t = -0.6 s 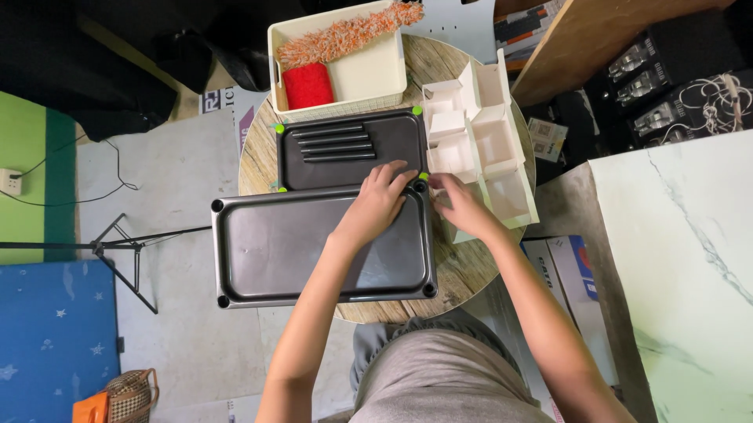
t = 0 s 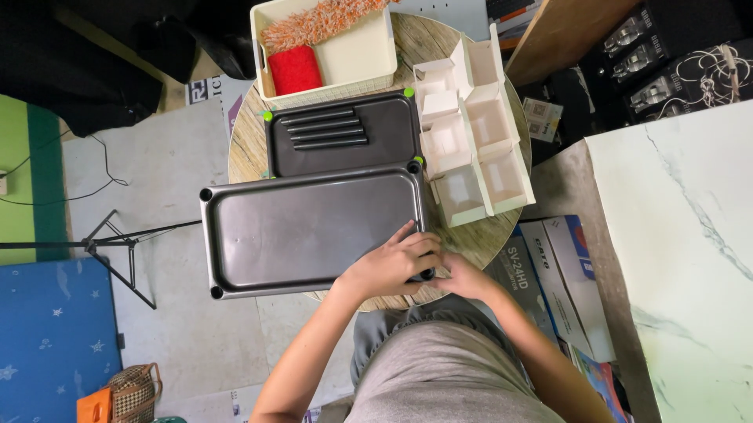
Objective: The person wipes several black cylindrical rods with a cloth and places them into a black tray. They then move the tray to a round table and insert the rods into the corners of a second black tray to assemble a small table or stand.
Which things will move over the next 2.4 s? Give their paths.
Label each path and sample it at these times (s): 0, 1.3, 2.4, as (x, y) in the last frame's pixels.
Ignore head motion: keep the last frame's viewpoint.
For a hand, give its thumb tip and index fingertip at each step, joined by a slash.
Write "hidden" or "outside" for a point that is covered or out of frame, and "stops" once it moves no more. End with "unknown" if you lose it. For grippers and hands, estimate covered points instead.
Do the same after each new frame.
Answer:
large black plastic tray: (315, 231) (335, 221) (340, 221)
left hand: (418, 289)/(438, 265) (435, 132)/(433, 134) (442, 152)/(439, 149)
right hand: (429, 285)/(423, 263) (422, 149)/(430, 150) (437, 173)/(442, 172)

